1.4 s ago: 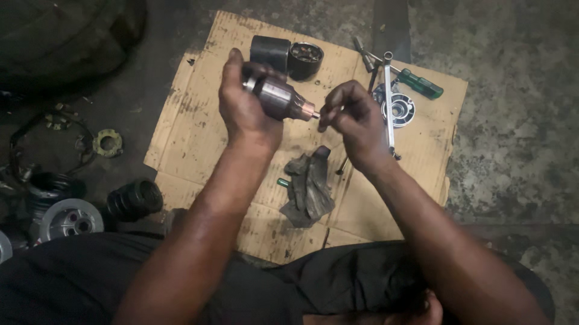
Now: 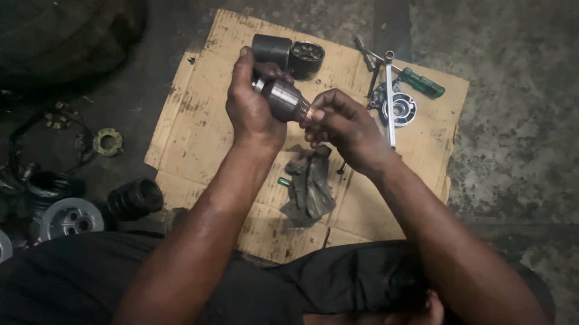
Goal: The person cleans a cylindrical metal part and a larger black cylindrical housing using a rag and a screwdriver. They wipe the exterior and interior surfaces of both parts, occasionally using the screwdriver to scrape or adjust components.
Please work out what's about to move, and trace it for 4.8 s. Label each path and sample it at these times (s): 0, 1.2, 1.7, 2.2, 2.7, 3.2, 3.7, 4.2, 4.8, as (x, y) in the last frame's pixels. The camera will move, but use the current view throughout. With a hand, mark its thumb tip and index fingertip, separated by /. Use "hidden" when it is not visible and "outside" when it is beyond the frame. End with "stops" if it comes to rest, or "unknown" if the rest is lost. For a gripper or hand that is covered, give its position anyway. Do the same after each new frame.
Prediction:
motor armature with copper end: (285, 101) (277, 98) (276, 97) (275, 101) (272, 175) stops
black cylindrical housing: (271, 51) (271, 51) (271, 51) (271, 51) (271, 51) (271, 51) (271, 51) (266, 59) (297, 66)
dirty grey rag: (308, 187) (308, 187) (308, 187) (307, 196) (331, 143) (351, 127) (306, 103) (358, 88) (373, 97)
left hand: (240, 53)/(264, 70) (226, 51)/(249, 70) (227, 51)/(250, 69) (239, 67)/(257, 75) (267, 68)/(246, 64) (378, 166)/(381, 135) (291, 76)/(298, 79) (265, 82)/(254, 23) (269, 92)/(272, 33)
right hand: (320, 118)/(317, 112) (324, 126)/(322, 108) (317, 120)/(318, 119) (320, 179)/(309, 167) (352, 105)/(336, 92) (358, 88)/(356, 100) (342, 119)/(295, 93) (394, 56)/(380, 70) (410, 66)/(390, 71)

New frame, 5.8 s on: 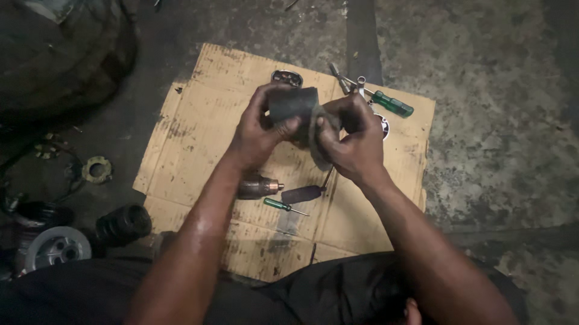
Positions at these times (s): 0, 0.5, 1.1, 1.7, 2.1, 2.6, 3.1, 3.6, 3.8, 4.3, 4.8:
black cylindrical housing: (292, 107) (299, 108) (310, 130) (303, 118) (290, 128) (284, 134) (286, 133) stops
dirty grey rag: (320, 137) (321, 146) (333, 149) (327, 158) (327, 158) (327, 158) (315, 151) (312, 145) (313, 145) (317, 143) (320, 143)
small green screwdriver: (285, 207) (285, 207) (285, 207) (285, 207) (272, 211) (306, 190) hidden hidden hidden hidden hidden
left hand: (300, 122)/(289, 87) (311, 130)/(296, 86) (322, 156)/(315, 109) (307, 144)/(292, 98) (295, 149)/(282, 114) (293, 156)/(287, 110) (296, 156)/(290, 117) (297, 156)/(290, 116) (296, 158)/(293, 118) (296, 156)/(294, 119) (295, 152)/(290, 114)
right hand: (319, 123)/(327, 112) (328, 117)/(340, 119) (342, 107)/(346, 111) (304, 207)/(305, 190) (283, 220)/(287, 207) (312, 173)/(315, 134) (324, 142)/(322, 129) (321, 147)/(317, 131) (318, 144)/(315, 129) (313, 142)/(311, 133) (314, 148)/(313, 137)

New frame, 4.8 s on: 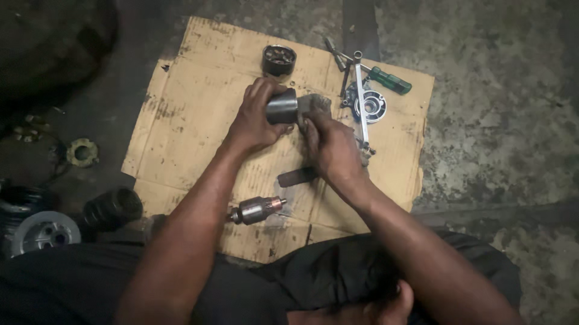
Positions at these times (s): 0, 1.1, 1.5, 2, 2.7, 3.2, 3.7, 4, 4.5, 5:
left hand: (289, 130)/(283, 89) (287, 131)/(288, 94) (288, 134)/(280, 79) (288, 137)/(290, 93) (288, 137)/(286, 92) (289, 136)/(288, 92) (289, 137)/(286, 93) (287, 137)/(287, 93) (288, 136)/(289, 91) (292, 136)/(294, 94)
right hand: (308, 123)/(308, 112) (304, 108)/(304, 101) (304, 121)/(305, 112) (304, 113)/(304, 105) (306, 118)/(305, 107) (304, 128)/(302, 115) (304, 126)/(303, 112) (304, 123)/(304, 112) (305, 113)/(302, 104) (306, 113)/(307, 102)

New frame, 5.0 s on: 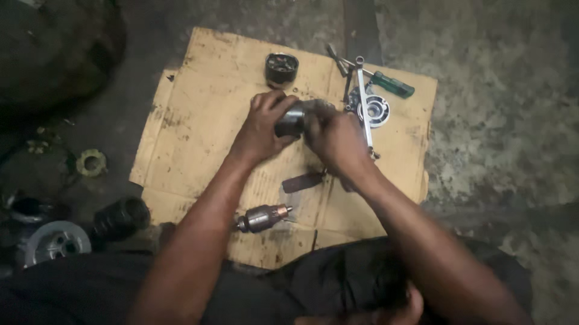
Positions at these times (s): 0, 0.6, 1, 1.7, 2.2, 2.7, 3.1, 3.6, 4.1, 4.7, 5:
right hand: (308, 118)/(309, 107) (307, 121)/(309, 112) (307, 128)/(306, 120) (308, 125)/(309, 117) (308, 124)/(308, 113) (309, 134)/(307, 125) (308, 128)/(309, 118) (306, 114)/(308, 103) (309, 126)/(309, 122) (309, 130)/(310, 123) (307, 126)/(306, 115)

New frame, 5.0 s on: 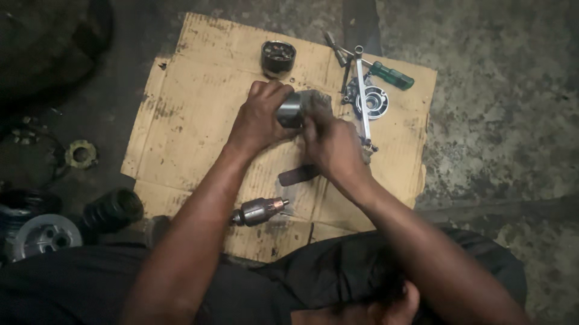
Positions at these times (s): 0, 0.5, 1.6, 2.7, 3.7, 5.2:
black cylindrical housing: (289, 110) (289, 114) (291, 113) (288, 108) (290, 119) (282, 100)
dirty grey rag: (315, 105) (313, 104) (314, 102) (317, 108) (312, 103) (303, 141)
left hand: (296, 132)/(290, 90) (294, 136)/(292, 93) (295, 135)/(294, 96) (299, 133)/(287, 81) (290, 139)/(297, 98) (282, 82)/(276, 71)
right hand: (307, 121)/(306, 110) (307, 114)/(308, 105) (307, 115)/(306, 106) (310, 131)/(306, 117) (307, 119)/(307, 109) (316, 97)/(321, 100)

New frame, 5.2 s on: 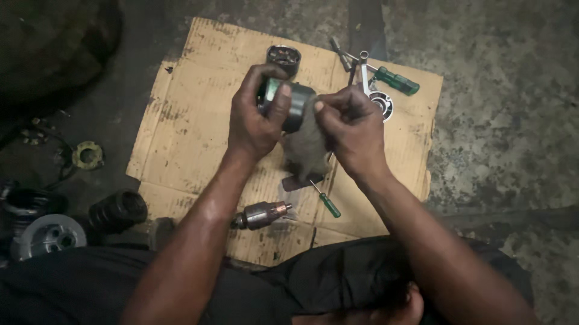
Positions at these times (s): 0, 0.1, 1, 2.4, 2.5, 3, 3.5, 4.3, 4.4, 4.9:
black cylindrical housing: (288, 105) (292, 108) (283, 102) (286, 109) (285, 108) (284, 115) (266, 88) (260, 89) (262, 90) (289, 101)
dirty grey rag: (308, 146) (307, 144) (313, 117) (312, 141) (309, 144) (308, 143) (293, 146) (316, 126) (317, 127) (309, 131)
left hand: (288, 87)/(281, 76) (284, 84)/(283, 79) (273, 68)/(279, 73) (269, 83)/(279, 77) (273, 84)/(280, 77) (278, 86)/(278, 81) (242, 60)/(251, 60) (237, 62)/(246, 62) (241, 62)/(246, 63) (278, 80)/(274, 75)
right hand: (322, 102)/(326, 105) (318, 106)/(325, 104) (318, 111)/(317, 94) (320, 107)/(319, 100) (319, 108)/(319, 99) (315, 122)/(305, 109) (313, 119)/(313, 106) (322, 122)/(324, 114) (334, 98)/(335, 96) (317, 95)/(317, 90)

